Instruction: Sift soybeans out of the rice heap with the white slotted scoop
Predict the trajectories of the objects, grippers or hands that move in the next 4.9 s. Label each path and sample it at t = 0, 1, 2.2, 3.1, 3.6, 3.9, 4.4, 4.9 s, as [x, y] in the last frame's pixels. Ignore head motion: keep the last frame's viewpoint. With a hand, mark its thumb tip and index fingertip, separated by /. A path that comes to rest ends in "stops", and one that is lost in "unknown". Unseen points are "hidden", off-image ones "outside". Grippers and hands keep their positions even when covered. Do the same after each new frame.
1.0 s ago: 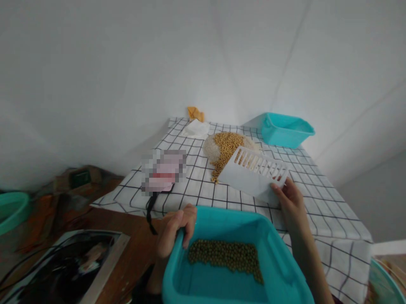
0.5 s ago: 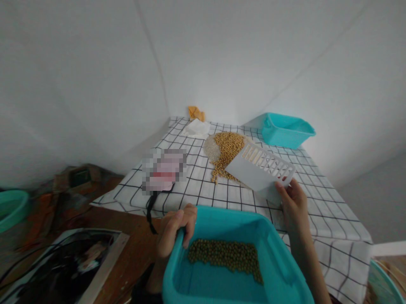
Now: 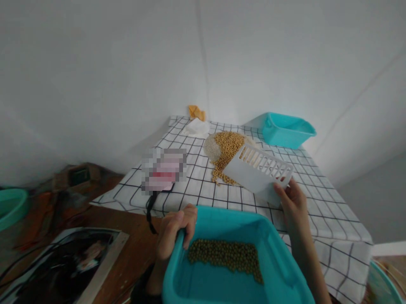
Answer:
white slotted scoop: [258, 171] [255, 175] [253, 177] [244, 182] [237, 187] [240, 187] [256, 173] [246, 180]
right hand: [275, 184]/[274, 179] [273, 185]/[273, 177] [271, 187]/[270, 179] [263, 188]/[260, 181] [257, 192]/[252, 187] [259, 193]/[252, 186] [275, 183]/[271, 175] [263, 190]/[260, 179]

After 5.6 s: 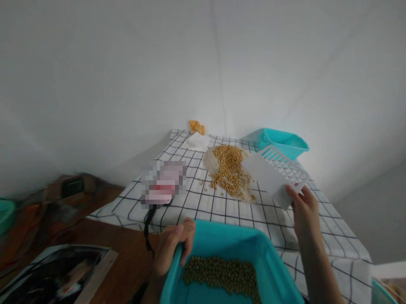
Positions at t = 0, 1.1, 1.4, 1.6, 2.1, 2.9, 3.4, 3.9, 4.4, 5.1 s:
white slotted scoop: [277, 173] [234, 201] [235, 201] [243, 185] [235, 177] [237, 181] [235, 180] [235, 180] [232, 181] [228, 184]
teal plastic tub with soybeans: [226, 272] [221, 275] [223, 275] [224, 275] [199, 272] [196, 275] stops
left hand: [182, 223]/[178, 268] [179, 223]/[178, 267] [179, 222]/[177, 267] [179, 222]/[177, 266] [154, 218]/[152, 264] [149, 218]/[147, 262] stops
right hand: [286, 185]/[286, 180] [253, 205]/[250, 200] [255, 203]/[250, 197] [260, 193]/[257, 186] [244, 189]/[245, 181] [246, 191]/[248, 185] [245, 192]/[248, 186] [245, 193]/[247, 186] [242, 194]/[245, 187] [240, 195]/[242, 187]

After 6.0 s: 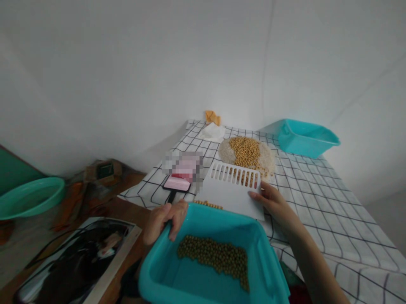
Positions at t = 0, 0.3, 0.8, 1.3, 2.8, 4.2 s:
white slotted scoop: [232, 190] [227, 189] [236, 184] [229, 189] [234, 174] [267, 176]
right hand: [250, 192]/[245, 185] [245, 191]/[243, 187] [254, 190]/[252, 182] [246, 192]/[244, 186] [248, 182]/[248, 172] [284, 184]/[282, 174]

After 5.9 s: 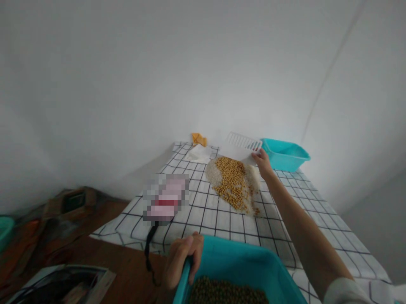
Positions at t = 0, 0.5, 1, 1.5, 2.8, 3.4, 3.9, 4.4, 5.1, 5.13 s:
white slotted scoop: [241, 148] [234, 151] [232, 162] [258, 160] [252, 171] [324, 216] [312, 244] [269, 221] [298, 215] [302, 216]
teal plastic tub with soybeans: hidden [233, 277] [236, 282] [237, 282] [228, 300] [232, 301] [236, 302] [219, 302] outside outside
right hand: [251, 148]/[251, 146] [244, 148]/[243, 145] [245, 162]/[243, 156] [270, 168]/[269, 163] [266, 175]/[266, 171] [342, 228]/[343, 222] [338, 267]/[333, 249] [289, 234]/[285, 225] [314, 233]/[316, 223] [318, 234]/[321, 225]

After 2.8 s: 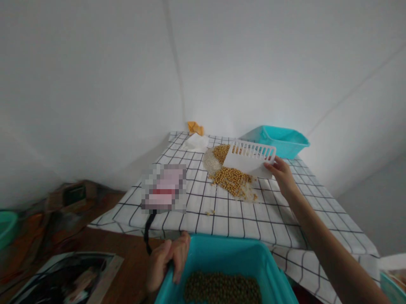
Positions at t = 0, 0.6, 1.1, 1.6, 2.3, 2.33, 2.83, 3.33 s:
white slotted scoop: [250, 160] [320, 201] [307, 227] [266, 207] [295, 200] [299, 201] [279, 190] [261, 190]
teal plastic tub with soybeans: [226, 279] [230, 280] [234, 281] [217, 282] [220, 286] [222, 287] [229, 281] [228, 274]
pile of yellow soybeans: [228, 175] [230, 169] [230, 169] [230, 169] [230, 169] [230, 169] [230, 169] [226, 167]
right hand: [264, 163]/[264, 158] [337, 211]/[338, 205] [331, 247]/[327, 231] [286, 218]/[282, 210] [310, 216]/[312, 208] [314, 217]/[317, 208] [295, 202]/[296, 197] [277, 197]/[276, 192]

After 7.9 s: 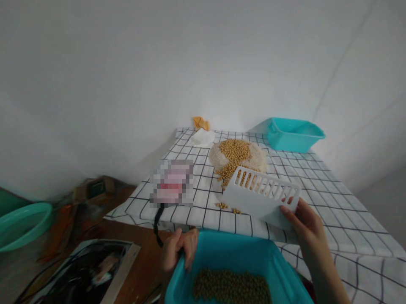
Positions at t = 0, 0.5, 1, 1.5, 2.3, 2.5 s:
white slotted scoop: [261, 196] [258, 193] [254, 207] [276, 188] [272, 192] [273, 192]
teal plastic tub with soybeans: [235, 277] [235, 275] [235, 273] [235, 272] [236, 268] [240, 275]
right hand: [281, 206]/[279, 199] [277, 202]/[275, 196] [277, 208]/[272, 204] [295, 197]/[294, 188] [292, 201]/[290, 195] [293, 202]/[291, 194]

